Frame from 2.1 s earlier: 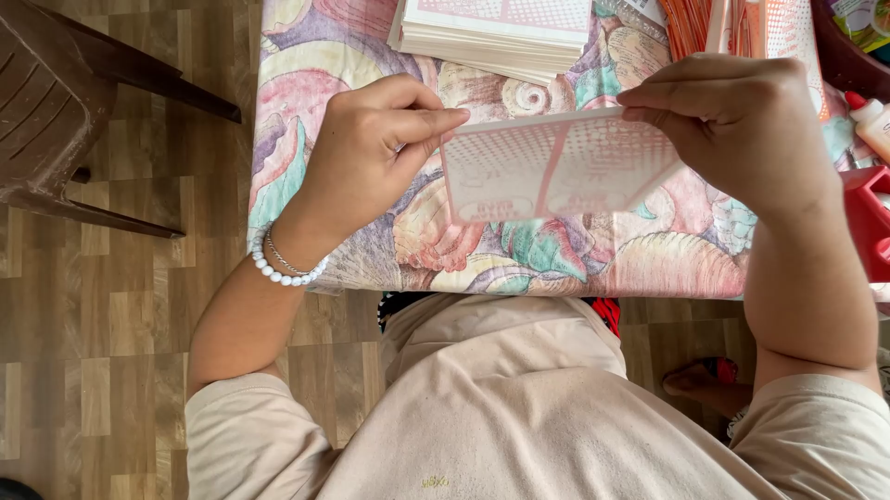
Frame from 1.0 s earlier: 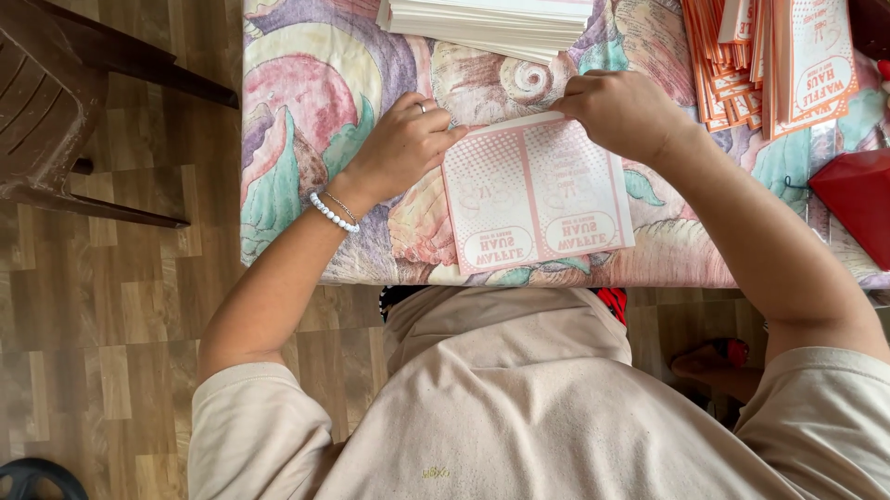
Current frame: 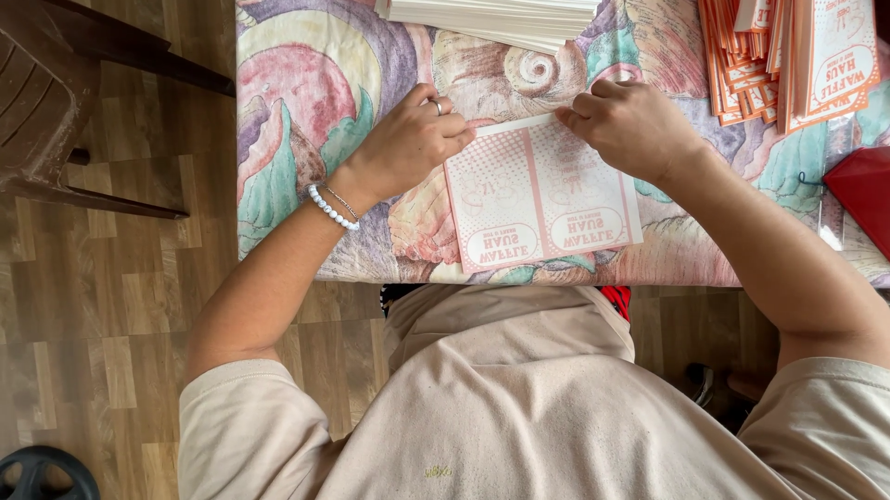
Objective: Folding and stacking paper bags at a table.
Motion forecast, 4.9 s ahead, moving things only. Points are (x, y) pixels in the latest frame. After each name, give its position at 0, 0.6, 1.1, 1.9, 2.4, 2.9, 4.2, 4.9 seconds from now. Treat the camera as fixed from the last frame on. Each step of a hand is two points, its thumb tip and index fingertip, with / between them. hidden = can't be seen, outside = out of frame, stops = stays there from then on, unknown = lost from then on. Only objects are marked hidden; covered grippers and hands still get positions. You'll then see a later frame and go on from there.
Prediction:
left hand: (451, 135)/(472, 133) (466, 130)/(467, 132) (452, 136)/(443, 153) (457, 172)/(477, 135) (463, 167)/(477, 141) (470, 170)/(488, 129) (503, 146)/(507, 134) (506, 149)/(518, 126)
right hand: (585, 115)/(562, 111) (510, 132)/(507, 131) (518, 131)/(523, 148) (503, 132)/(506, 135) (511, 131)/(515, 139) (515, 126)/(525, 137) (573, 114)/(564, 120) (594, 112)/(574, 112)

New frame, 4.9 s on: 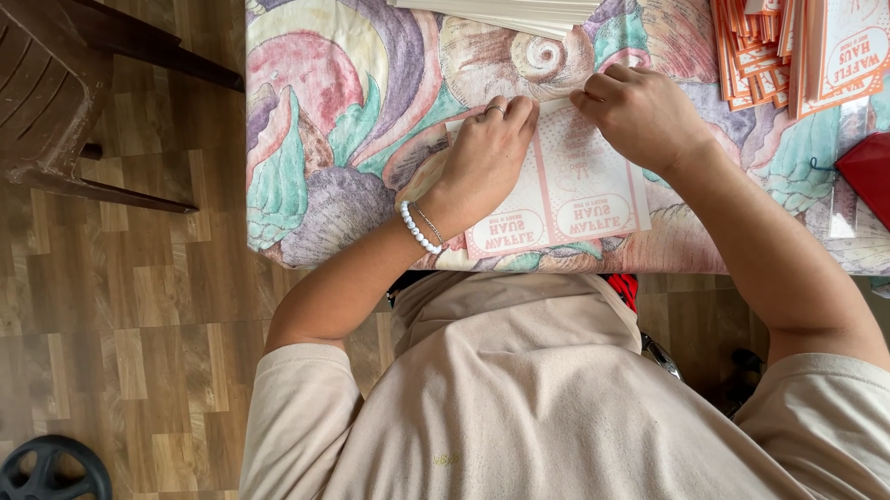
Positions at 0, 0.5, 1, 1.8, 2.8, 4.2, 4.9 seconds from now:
orange and white Waffle Haus paper bag: (545, 172) (545, 172) (547, 172) (549, 172) (572, 149) (575, 180) (561, 170)
left hand: (513, 135)/(524, 112) (519, 131)/(534, 113) (534, 128)/(550, 108) (537, 124)/(563, 101) (567, 88)/(558, 87) (497, 172)/(498, 201) (488, 188)/(481, 136)
right hand: (601, 98)/(581, 99) (585, 95)/(594, 103) (617, 86)/(614, 103) (590, 102)/(602, 94) (743, 143)/(782, 64) (509, 109)/(538, 53) (478, 106)/(452, 65)

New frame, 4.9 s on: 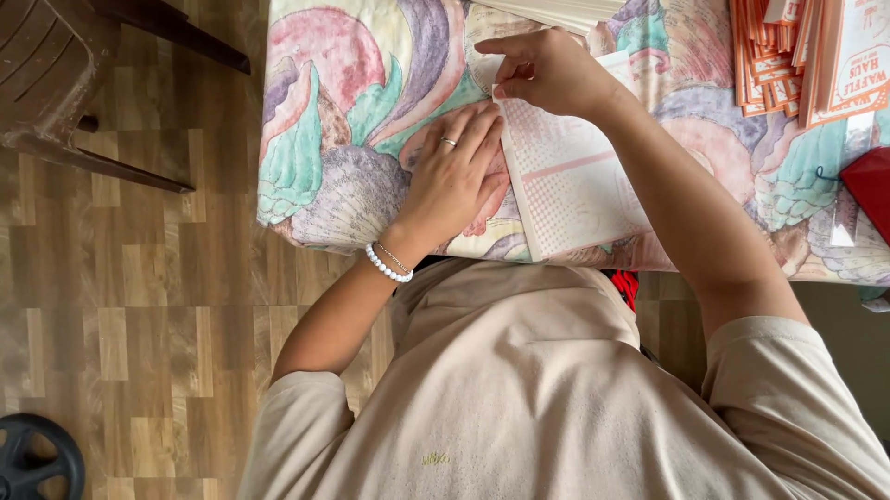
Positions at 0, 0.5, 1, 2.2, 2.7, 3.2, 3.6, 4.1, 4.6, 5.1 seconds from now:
left hand: (505, 175)/(502, 122) (511, 176)/(502, 128) (487, 101)/(493, 80) (479, 87)/(490, 113) (495, 86)/(490, 115) (486, 81)/(502, 78) (487, 78)/(500, 78) (498, 98)/(492, 114) (493, 126)/(502, 88) (503, 116)/(509, 102)
right hand: (499, 93)/(477, 49) (500, 91)/(495, 80) (501, 92)/(498, 89) (572, 70)/(568, 85) (543, 78)/(534, 75) (544, 64)/(521, 71) (531, 76)/(547, 81) (536, 80)/(542, 90) (548, 77)/(553, 82) (557, 77)/(559, 79)

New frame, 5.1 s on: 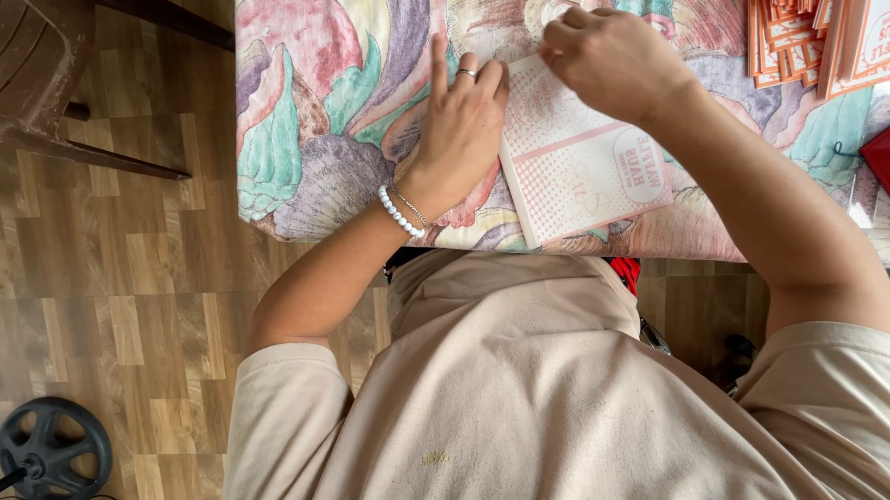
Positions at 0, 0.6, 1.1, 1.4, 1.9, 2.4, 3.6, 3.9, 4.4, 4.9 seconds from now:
orange and white Waffle Haus paper bag: (573, 137) (574, 137) (572, 136) (573, 135) (577, 134) (578, 135) (577, 135) (576, 136) (578, 142) (626, 98)
left hand: (493, 101)/(499, 85) (510, 89)/(529, 58) (515, 83)/(534, 51) (521, 81)/(540, 50) (537, 81)/(562, 37) (534, 80)/(558, 43) (541, 85)/(567, 40) (534, 83)/(566, 40) (525, 59)/(560, 32) (504, 99)/outside
right hand: (552, 54)/(554, 56) (602, 33)/(596, 49) (574, 39)/(599, 57) (602, 32)/(606, 43) (636, 35)/(628, 58) (627, 37)/(630, 52) (632, 25)/(594, 21) (660, 12)/(621, 27) (637, 84)/(654, 48) (706, 84)/(707, 113)

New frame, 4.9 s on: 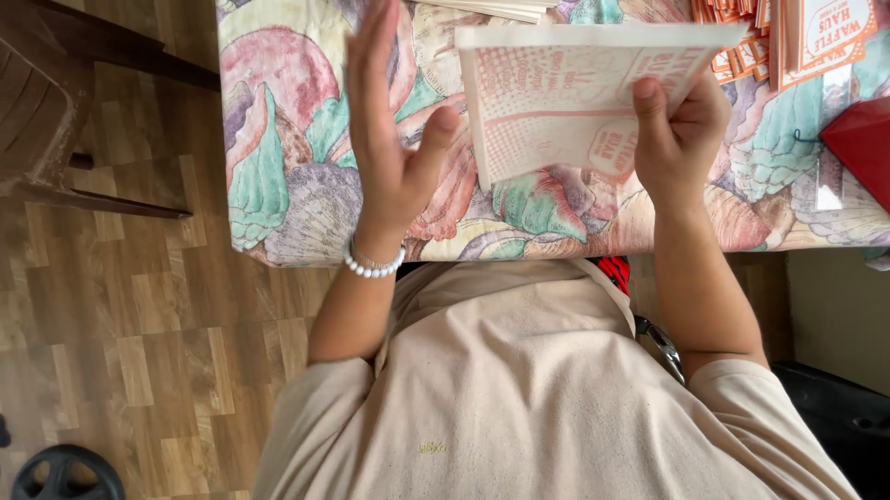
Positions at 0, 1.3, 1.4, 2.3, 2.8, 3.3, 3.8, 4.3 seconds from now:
orange and white Waffle Haus paper bag: (577, 100) (547, 235) (545, 245) (548, 228) (493, 258) (502, 299) (510, 272) (530, 233)
left hand: (449, 109)/(393, 14) (446, 163)/(462, 176) (456, 180)/(476, 189) (509, 207)/(506, 158) (508, 191)/(520, 131) (533, 235)/(554, 189) (495, 203)/(492, 139) (473, 205)/(468, 159)
right hand: (646, 80)/(654, 107) (688, 297)/(694, 210) (822, 204)/(747, 68) (584, 238)/(597, 193) (572, 261)/(566, 257) (548, 294)/(545, 282) (576, 318)/(577, 304) (557, 217)/(584, 136)

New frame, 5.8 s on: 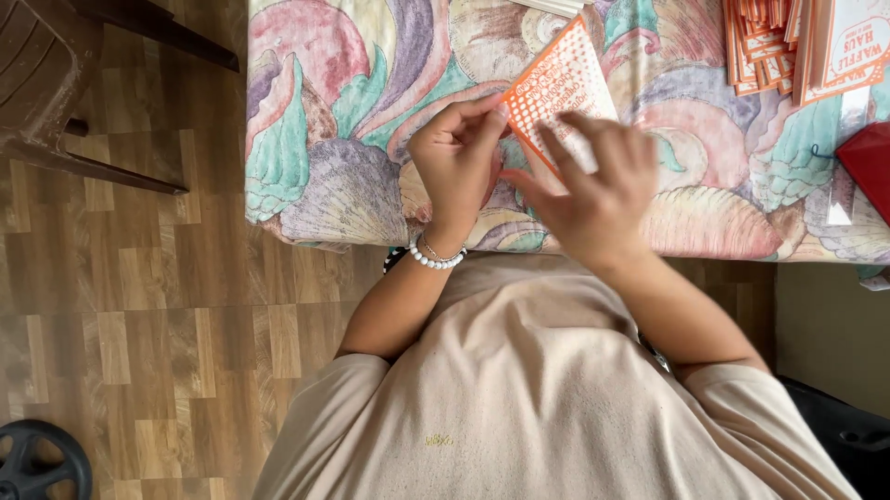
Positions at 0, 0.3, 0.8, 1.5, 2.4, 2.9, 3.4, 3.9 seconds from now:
orange and white Waffle Haus paper bag: (563, 104) (566, 116) (583, 128) stops
left hand: (501, 108)/(500, 99) (490, 137)/(484, 133) (521, 165)/(532, 130) (519, 181)/(525, 136) (520, 184)/(524, 135) (520, 183)/(524, 134) (520, 181)/(527, 130) (527, 188)/(526, 128)
right hand: (499, 168)/(540, 130) (517, 152)/(513, 149) (536, 181)/(537, 177) (547, 179)/(536, 181) (537, 126)/(535, 97) (621, 107)/(634, 81) (583, 182)/(568, 172) (539, 128)/(535, 94)

